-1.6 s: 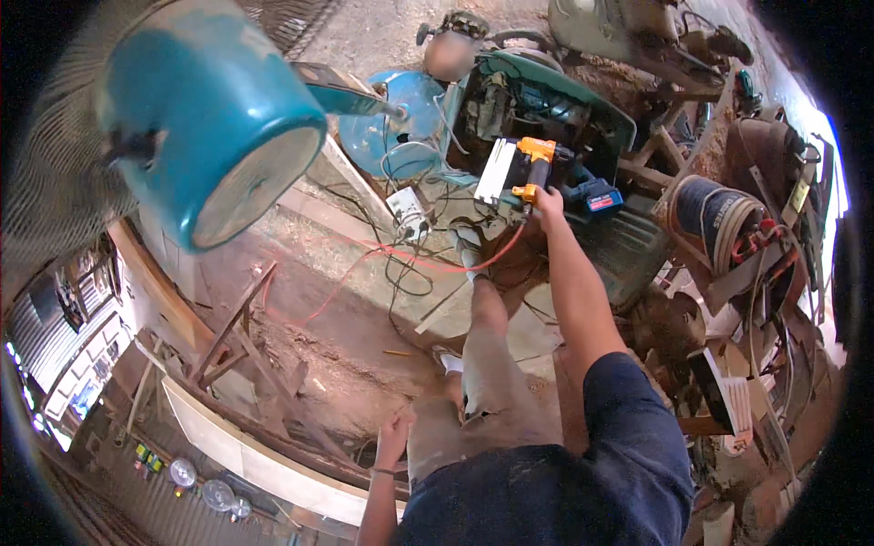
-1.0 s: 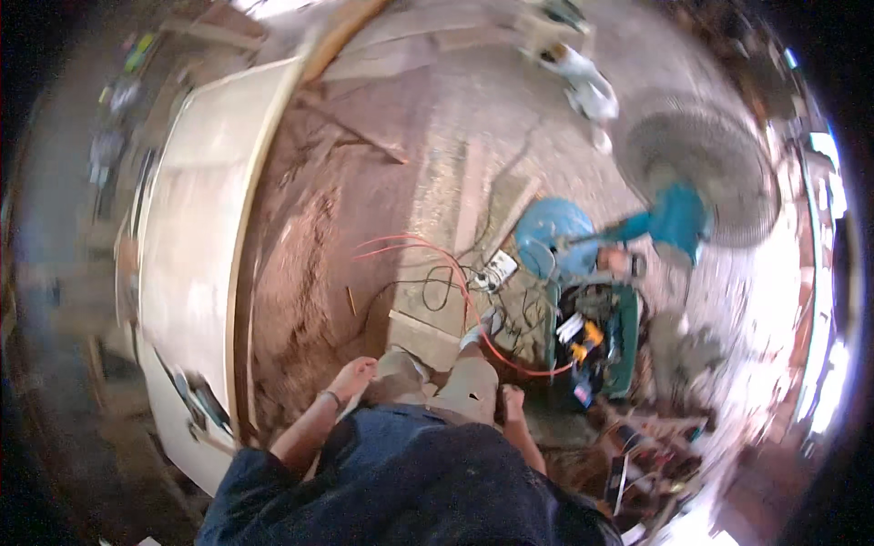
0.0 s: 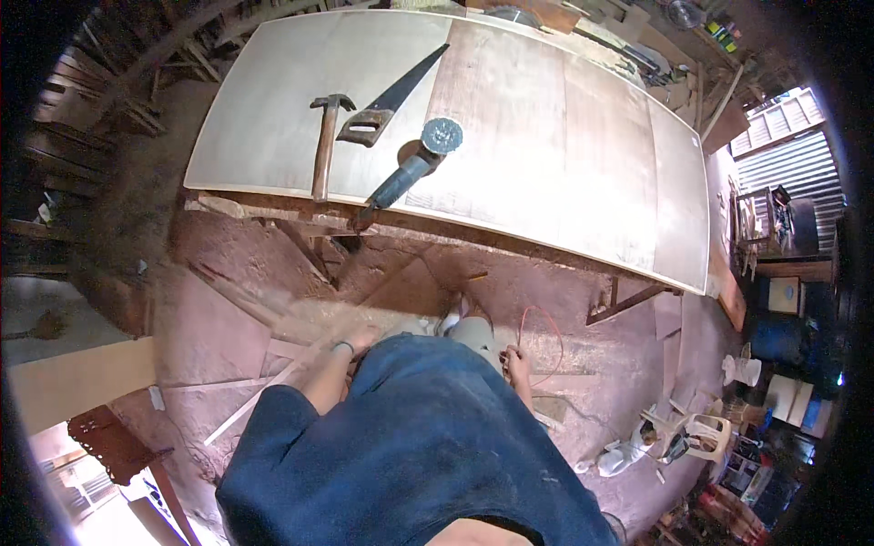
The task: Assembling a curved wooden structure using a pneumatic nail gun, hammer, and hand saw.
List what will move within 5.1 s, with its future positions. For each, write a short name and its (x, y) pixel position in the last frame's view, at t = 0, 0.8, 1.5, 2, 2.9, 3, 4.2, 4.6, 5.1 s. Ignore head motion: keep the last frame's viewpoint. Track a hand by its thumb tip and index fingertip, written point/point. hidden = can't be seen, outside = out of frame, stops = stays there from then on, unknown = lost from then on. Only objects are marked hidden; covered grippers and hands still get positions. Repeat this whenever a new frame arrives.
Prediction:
claw hammer with wooden handle: (325, 139) (320, 133) (323, 144) (314, 150) (372, 195) (395, 228) (506, 288) (527, 301) (528, 362)
hand saw: (391, 100) (391, 100) (390, 96) (377, 97) (489, 185) (509, 255) (512, 342) (518, 354) (489, 395)
angle grinder: (414, 165) (414, 165) (437, 169) (434, 315) hidden hidden (416, 434) (474, 490) (466, 500)
left hand: (376, 331)/(376, 332) (330, 155)/(308, 151) (349, 136)/(329, 114) (324, 133)/(329, 124) (405, 179)/(426, 171) (425, 223)/(449, 218) (509, 302)/(500, 300) (519, 313)/(514, 310) (513, 373)/(522, 359)
right hand: (508, 347)/(503, 349) (484, 232)/(483, 235) (418, 218)/(444, 224) (413, 356)/(427, 363) (315, 361)/(317, 365) (310, 361)/(314, 365) (396, 405)/(380, 401) (460, 464)/(449, 457) (460, 469)/(450, 464)

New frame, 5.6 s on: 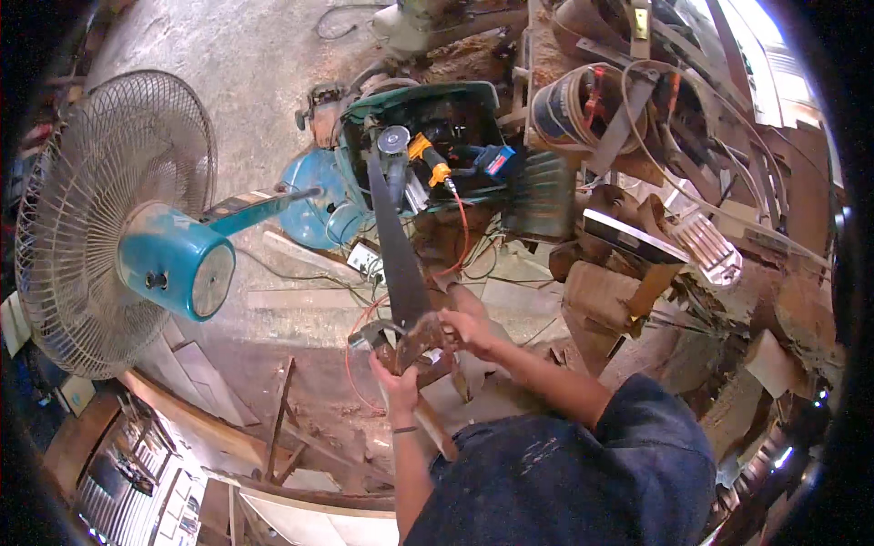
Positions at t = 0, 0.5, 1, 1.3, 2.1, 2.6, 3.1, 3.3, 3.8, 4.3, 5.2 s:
claw hammer with wooden handle: (410, 393) (410, 383) (402, 394) (403, 394) (412, 391) (434, 346) (571, 173) (575, 155) (590, 135) hidden hidden
hand saw: (402, 266) (502, 181) (642, 128) (646, 123) (630, 121) (630, 121) (630, 121) (630, 121) hidden hidden hidden
left hand: (414, 363)/(377, 345) (393, 352)/(388, 339) (386, 362)/(379, 357) (390, 362)/(384, 360) (404, 356)/(391, 343) (444, 310)/(430, 283) (446, 290)/(433, 257) (419, 353)/(408, 334) (418, 425)/(420, 421) (491, 408)/(494, 398) (495, 425)/(497, 420)
right hand: (441, 309)/(432, 326) (475, 291)/(479, 284) (611, 168)/(629, 145) (602, 170)/(601, 140) (527, 171)/(561, 140) (459, 369)/(467, 321) (558, 194)/(571, 178) (574, 159)/(593, 146) (535, 243)/(536, 231) (448, 243)/(452, 236) (434, 264)/(438, 256)

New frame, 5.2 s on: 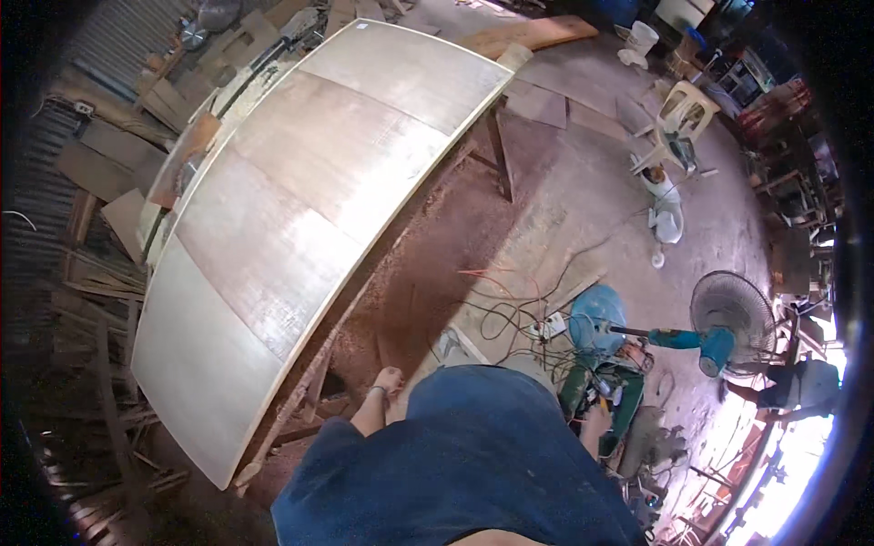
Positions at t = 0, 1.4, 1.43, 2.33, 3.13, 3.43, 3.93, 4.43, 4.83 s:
claw hammer with wooden handle: hidden hidden hidden (570, 314) (457, 99) (456, 91) (382, 85) (362, 199) (421, 271)
left hand: (396, 369)/(400, 373) (462, 347)/(458, 347) (459, 346)/(456, 346) (390, 361)/(392, 362) (400, 223)/(386, 182) (403, 224)/(395, 181) (410, 201)/(406, 180) (451, 213)/(452, 214) (474, 285)/(472, 292)
right hand: (591, 403)/(588, 405) (601, 482)/(601, 488) (602, 481)/(602, 487) (604, 314)/(594, 317) (479, 61)/(481, 67) (486, 55)/(489, 61) (419, 112)/(426, 112) (417, 237)/(434, 242) (434, 310)/(452, 309)

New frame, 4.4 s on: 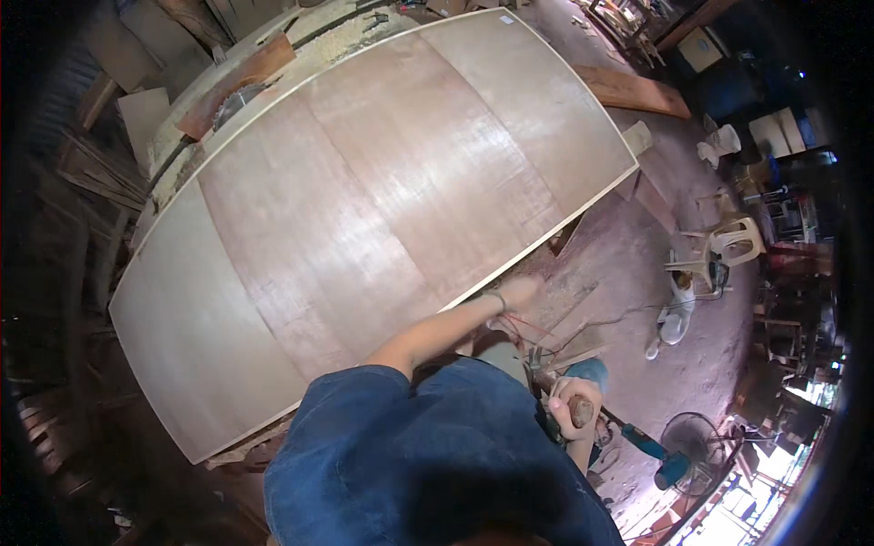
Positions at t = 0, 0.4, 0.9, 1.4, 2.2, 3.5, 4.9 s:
claw hammer with wooden handle: (557, 388) (550, 431) (591, 446) (561, 494) outside (573, 544) hidden
left hand: (534, 294)/(533, 292) (527, 370)/(521, 373) (541, 385)/(535, 390) (578, 347)/(570, 344) (526, 344)/(521, 340) (503, 322)/(494, 320) (519, 262)/(515, 267)
right hand: (555, 392)/(564, 401) (530, 442)/(542, 442) (568, 455)/(571, 456) (561, 493)/(560, 495) outside (574, 540)/(576, 541) (598, 347)/(595, 346)

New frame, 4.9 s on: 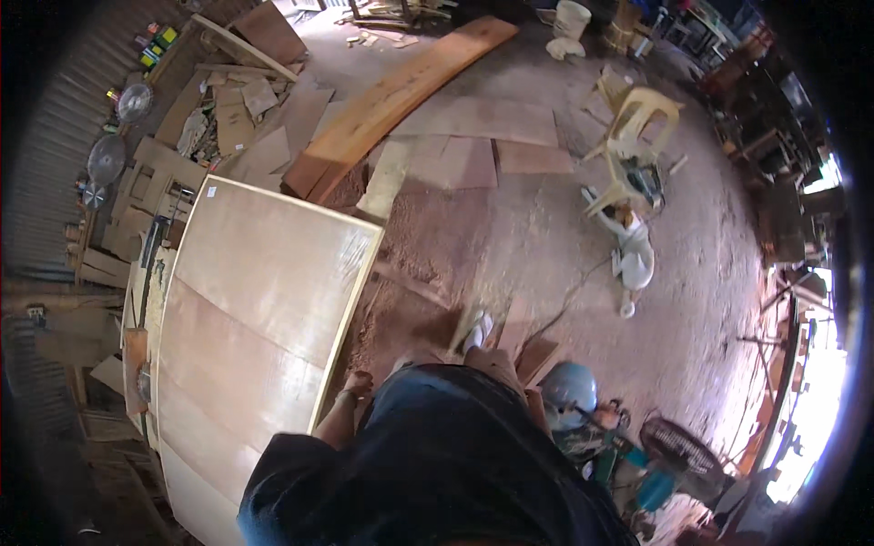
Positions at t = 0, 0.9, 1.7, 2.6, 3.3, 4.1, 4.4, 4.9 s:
left hand: (373, 376)/(373, 381) (426, 254)/(428, 258) (482, 190)/(483, 196) (473, 167)/(470, 164) (447, 138)/(451, 141) (447, 146)/(449, 149) (446, 146)/(449, 149) (451, 144)/(453, 142)
right hand: (519, 391)/(520, 389) (531, 176)/(531, 180) (441, 80)/(441, 83) (337, 128)/(338, 127) (323, 120)/(325, 122) (345, 127)/(344, 130) (357, 124)/(356, 127) (364, 130)/(361, 134)

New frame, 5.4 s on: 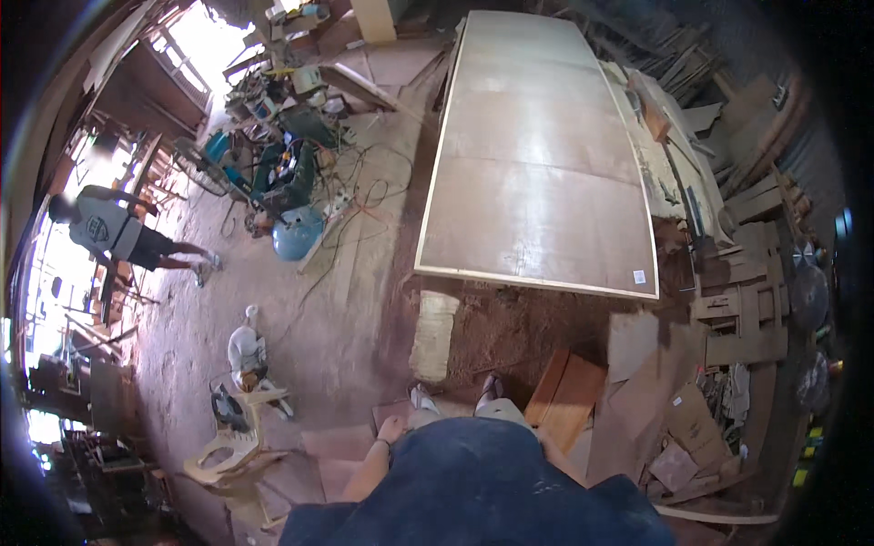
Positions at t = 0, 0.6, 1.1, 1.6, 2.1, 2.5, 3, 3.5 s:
large framed plywood panel: (533, 150) (533, 150) (541, 151) (532, 148) (530, 143) (523, 144) (447, 130) (470, 139)
left hand: (402, 418)/(405, 424) (412, 351)/(410, 354) (394, 277)/(401, 287) (418, 259)/(414, 276) (408, 243)/(397, 270) (395, 209)/(381, 242) (201, 102)/(206, 122) unknown
right hand: (519, 428)/(524, 427) (567, 396)/(564, 393) (640, 299)/(639, 297) (646, 286)/(659, 293) (647, 271)/(657, 289) (649, 265)/(651, 289) (542, 320)/(528, 332) (499, 329)/(482, 330)

